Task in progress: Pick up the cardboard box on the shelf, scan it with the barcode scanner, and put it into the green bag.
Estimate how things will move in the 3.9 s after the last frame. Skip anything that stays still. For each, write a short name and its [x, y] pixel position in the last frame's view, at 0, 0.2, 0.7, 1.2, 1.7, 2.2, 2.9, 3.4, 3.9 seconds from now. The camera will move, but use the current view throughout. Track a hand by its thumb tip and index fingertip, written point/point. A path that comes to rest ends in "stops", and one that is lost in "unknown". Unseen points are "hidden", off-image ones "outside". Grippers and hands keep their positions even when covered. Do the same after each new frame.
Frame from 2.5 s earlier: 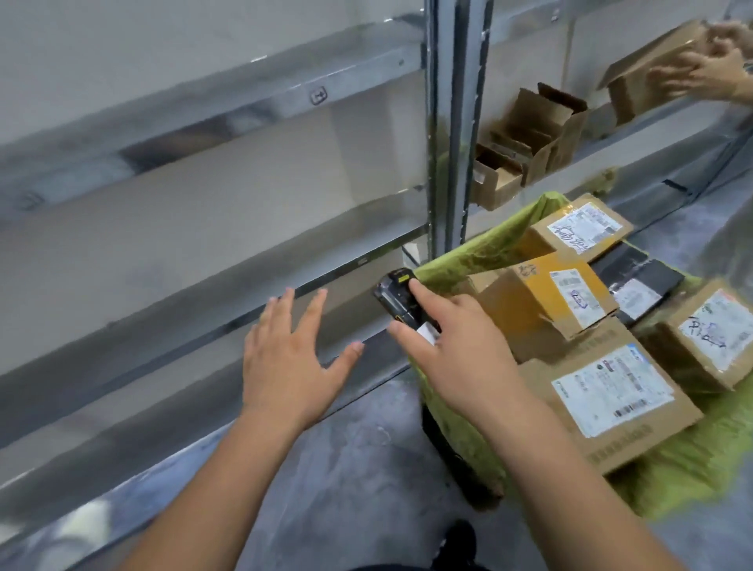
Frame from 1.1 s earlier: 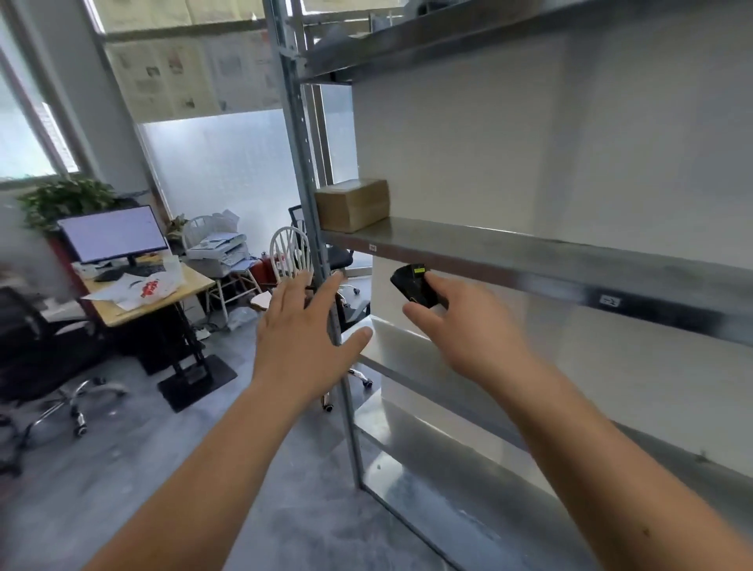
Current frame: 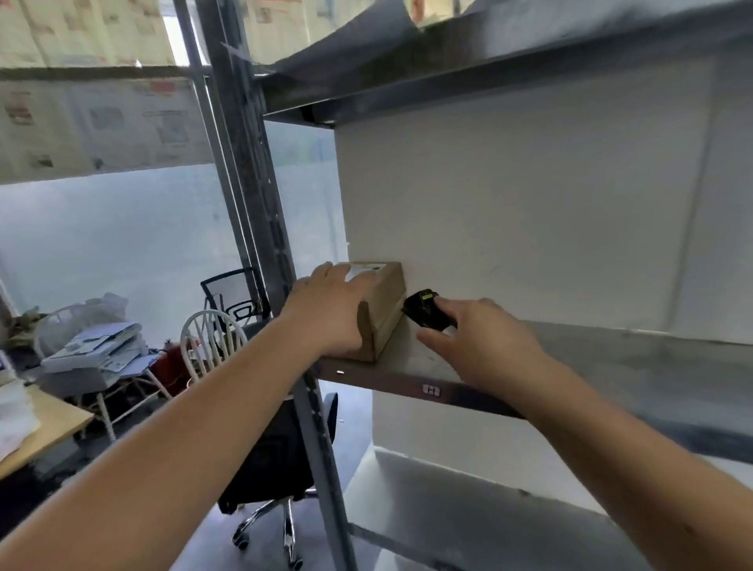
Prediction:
black barcode scanner: [427, 311] [415, 306] [418, 301] [517, 320] [564, 322] [653, 342] [637, 397] [610, 408] outside
brown cardboard box with white label: [371, 308] [353, 312] [350, 312] [432, 322] [473, 304] [536, 292] [530, 300] [498, 299] [577, 432]
left hand: [354, 337]/[373, 267] [370, 338]/[381, 265] [378, 329]/[389, 265] [432, 290]/[394, 264] [494, 328]/[424, 244] [548, 352]/[518, 256] [534, 361]/[524, 274] [505, 354]/[485, 263] [530, 439]/[552, 334]
right hand: [422, 325]/[430, 318] [408, 317]/[419, 309] [408, 310]/[425, 306] [499, 326]/[511, 327] [552, 333]/[558, 323] [656, 355]/[649, 348] [642, 419]/[638, 397] [605, 429]/[613, 415] [751, 566]/outside

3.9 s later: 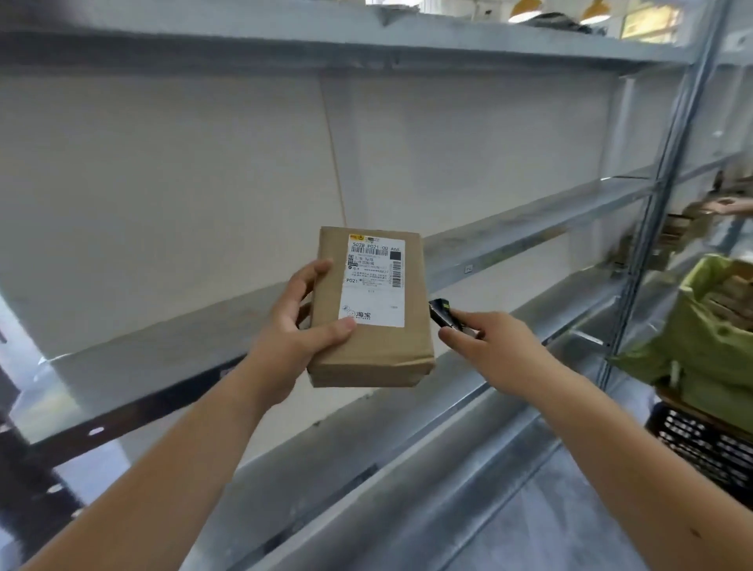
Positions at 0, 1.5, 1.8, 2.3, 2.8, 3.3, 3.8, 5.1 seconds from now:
black barcode scanner: [444, 316] outside outside outside outside outside outside outside
brown cardboard box with white label: [372, 306] outside outside outside outside outside outside outside
left hand: [352, 328]/[328, 262] outside outside outside outside outside outside outside
right hand: [443, 326]/[441, 307] outside outside outside outside outside outside outside

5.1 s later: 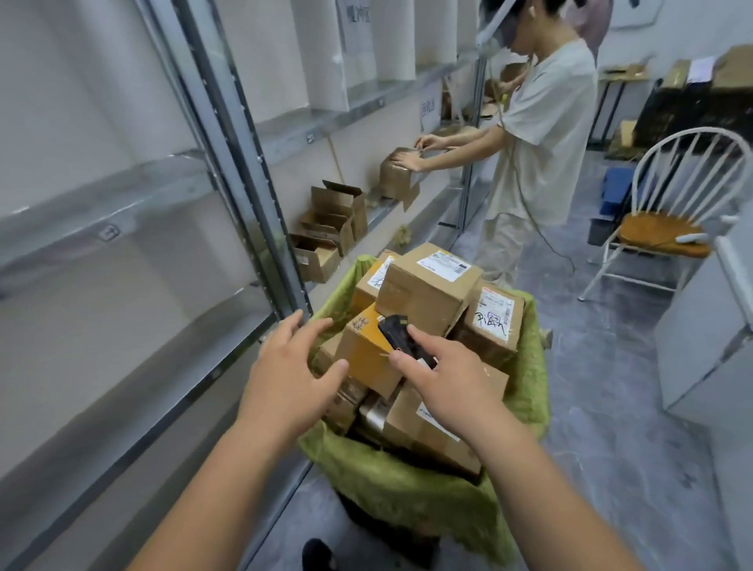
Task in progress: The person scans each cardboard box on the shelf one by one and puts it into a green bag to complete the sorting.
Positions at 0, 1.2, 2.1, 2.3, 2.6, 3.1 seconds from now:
black barcode scanner: [402, 338] [96, 178] [50, 188] [51, 188] [56, 188] [61, 188]
left hand: [346, 357]/[332, 314] [58, 203]/[10, 169] [27, 212]/outside [28, 213]/outside [31, 219]/outside [31, 228]/outside
right hand: [393, 350]/[409, 320] [84, 187]/[102, 172] [73, 199]/[82, 193] [75, 201]/[87, 195] [74, 203]/[88, 197] [66, 200]/[94, 192]

